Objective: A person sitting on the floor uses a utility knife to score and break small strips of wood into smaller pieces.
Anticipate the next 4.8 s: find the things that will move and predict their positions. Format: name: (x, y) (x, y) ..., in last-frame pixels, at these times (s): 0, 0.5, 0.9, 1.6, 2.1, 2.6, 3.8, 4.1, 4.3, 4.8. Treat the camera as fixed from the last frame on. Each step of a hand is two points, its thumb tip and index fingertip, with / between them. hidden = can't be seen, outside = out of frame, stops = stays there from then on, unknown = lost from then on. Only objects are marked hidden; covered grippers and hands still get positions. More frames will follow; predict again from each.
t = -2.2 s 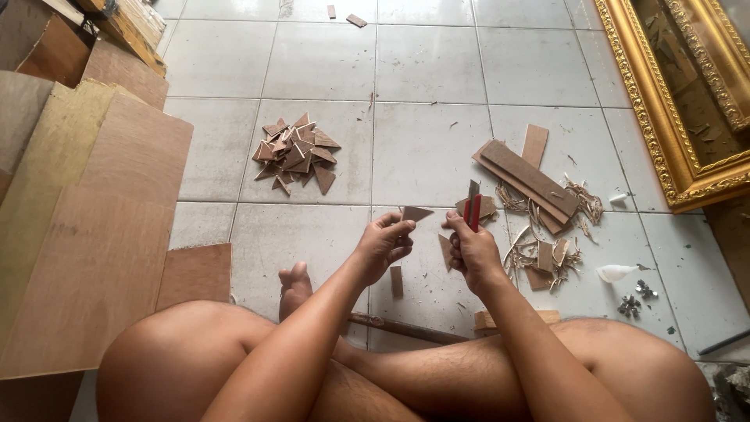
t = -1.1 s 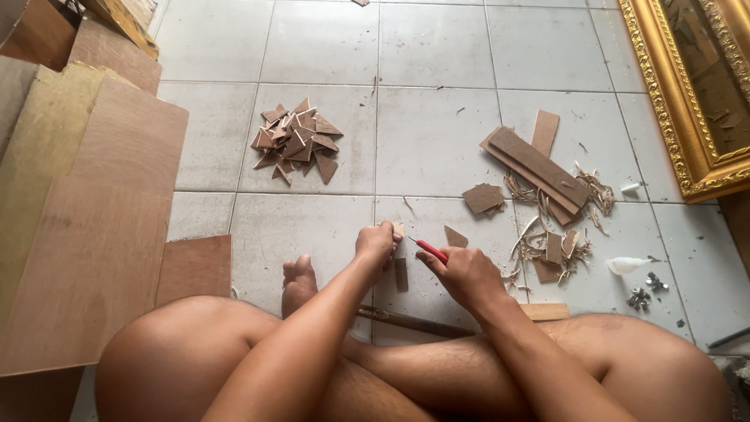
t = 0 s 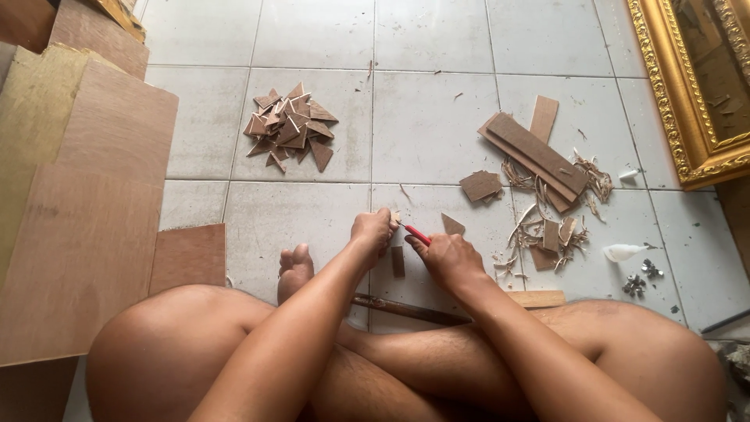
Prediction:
red utility knife: (416, 234) (413, 225) (424, 230) (501, 183) (510, 184) (490, 203) (419, 143) (473, 198) (460, 212) (454, 197)
small wooden triangle: (394, 218) (395, 219) (398, 219) (466, 185) (475, 186) (449, 204) hidden hidden hidden hidden
small wooden triangle: (451, 224) (451, 224) (451, 224) (451, 224) (451, 224) (451, 224) (451, 224) (451, 224) (451, 224) (433, 216)
left hand: (387, 218)/(398, 229) (388, 217)/(399, 227) (393, 219)/(402, 229) (410, 205)/(400, 177) (468, 250)/(436, 214) (395, 246)/(383, 235) (372, 215)/(367, 200) (386, 232)/(386, 207) (380, 244)/(385, 209) (390, 219)/(406, 235)
right hand: (411, 231)/(431, 257) (404, 228)/(431, 244) (412, 237)/(436, 253) (477, 183)/(476, 192) (490, 187)/(484, 198) (462, 210)/(461, 212) (396, 157)/(399, 166) (458, 222)/(462, 214) (447, 235)/(466, 208) (438, 220)/(444, 218)

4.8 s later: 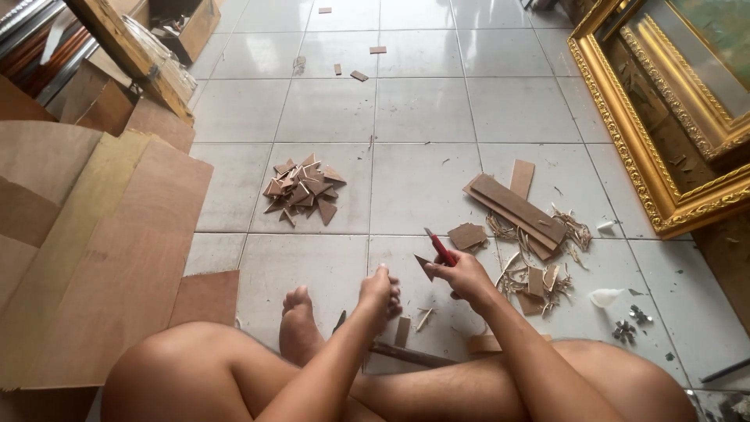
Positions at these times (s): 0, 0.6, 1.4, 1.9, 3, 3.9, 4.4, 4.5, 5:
red utility knife: (441, 249) (431, 239) (426, 279) (424, 282) (422, 282) (419, 277) (422, 277) (433, 275) (446, 259)
small wooden triangle: (424, 266) (411, 259) (401, 273) (403, 272) (403, 272) (405, 273) (408, 272) (412, 270) (422, 265)
left hand: (384, 269)/(400, 283) (408, 239)/(413, 259) (395, 271)/(406, 279) (397, 271)/(407, 281) (396, 269)/(408, 280) (398, 267)/(409, 279) (401, 268)/(410, 278) (405, 268)/(411, 279) (428, 268)/(426, 280)
right hand: (427, 269)/(433, 268) (410, 254)/(416, 255) (419, 277)/(439, 304) (417, 280)/(437, 306) (416, 278)/(432, 309) (413, 275)/(433, 296) (416, 279)/(432, 299) (427, 272)/(434, 299) (423, 268)/(429, 281)

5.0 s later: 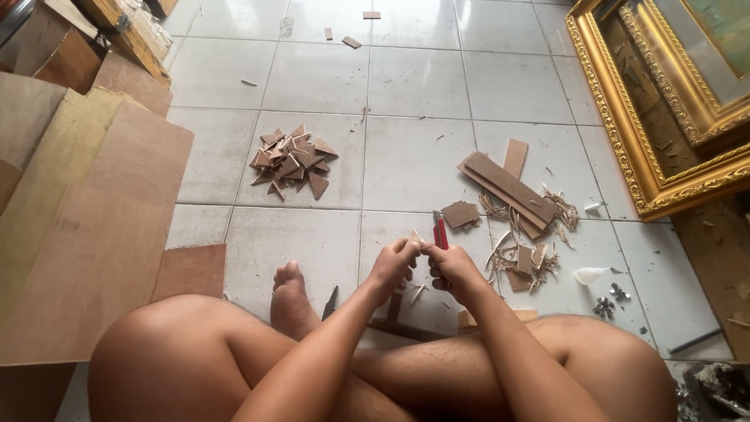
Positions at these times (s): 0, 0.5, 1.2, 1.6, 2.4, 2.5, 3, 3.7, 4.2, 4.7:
red utility knife: (441, 234) (421, 250) (421, 260) (420, 260) (415, 255) (415, 255) (415, 243) (452, 217) (415, 199) (470, 203)
small wooden triangle: (416, 240) (396, 244) (400, 245) (400, 245) (400, 242) (400, 242) (402, 243) (419, 229) (277, 182) (277, 182)
left hand: (423, 243)/(420, 255) (390, 242)/(394, 250) (389, 243)/(398, 254) (388, 242)/(397, 253) (391, 241)/(397, 253) (391, 240)/(397, 252) (392, 239)/(399, 251) (387, 230)/(380, 217) (424, 263)/(423, 255) (424, 273)/(432, 255)
right hand: (418, 244)/(423, 256) (417, 240)/(426, 281) (408, 251)/(434, 288) (407, 250)/(432, 288) (405, 248)/(428, 277) (407, 247)/(428, 276) (410, 235)/(431, 258) (423, 221)/(432, 233) (391, 211)/(394, 197) (446, 211)/(454, 206)

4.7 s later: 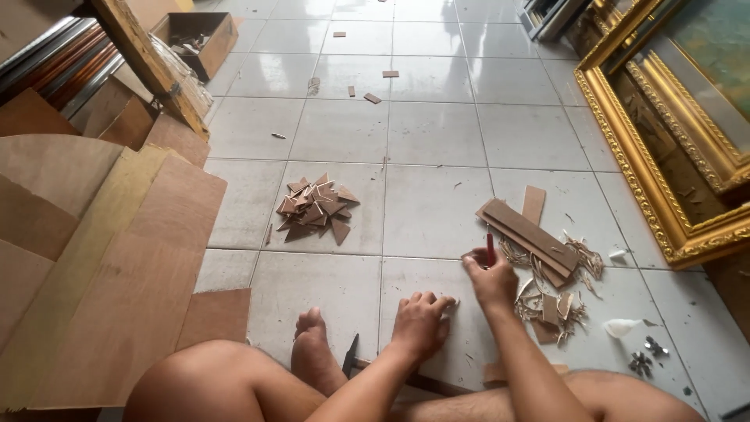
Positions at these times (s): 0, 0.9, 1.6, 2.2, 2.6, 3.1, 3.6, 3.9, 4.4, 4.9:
red utility knife: (490, 250) (417, 275) (473, 267) (438, 270) (434, 268) (430, 270) (428, 271) (429, 272) (439, 301) (455, 302)
square plywood piece: (479, 256) (368, 254) (425, 278) (427, 277) (424, 275) (422, 270) (421, 273) (422, 275) (429, 277) (417, 269)
left hand: (445, 320)/(453, 301) (371, 254)/(367, 257) (410, 285)/(409, 264) (411, 288)/(416, 288) (410, 287)/(414, 286) (410, 289)/(414, 284) (407, 286)/(414, 282) (407, 282)/(416, 280) (414, 286)/(415, 281) (410, 270)/(409, 263)
right hand: (466, 258)/(473, 253) (395, 285)/(394, 277) (455, 274)/(457, 269) (437, 279)/(442, 278) (432, 280)/(436, 282) (433, 281)/(439, 286) (434, 281)/(440, 287) (432, 285)/(439, 290) (443, 315)/(450, 320) (444, 313)/(449, 314)

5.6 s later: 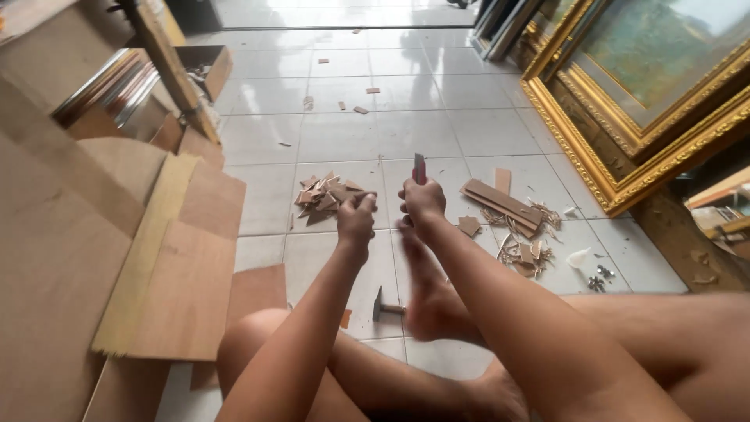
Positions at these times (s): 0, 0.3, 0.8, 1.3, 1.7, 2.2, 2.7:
red utility knife: (420, 171) (437, 200) (430, 232) (434, 242) (450, 235) (439, 229) (455, 250)
square plywood piece: (419, 230) (417, 229) (419, 232) (422, 252) (424, 235) stops
left hand: (373, 197)/(375, 197) (398, 226)/(398, 230) (410, 222)/(406, 220) (417, 246)/(408, 226) (423, 231)/(417, 207) (423, 244)/(424, 241) (412, 247)/(413, 233)
right hand: (409, 182)/(411, 184) (425, 212)/(428, 214) (423, 243)/(431, 225) (421, 258)/(432, 250) (434, 242)/(438, 243) (425, 238)/(428, 233) (444, 242)/(449, 243)

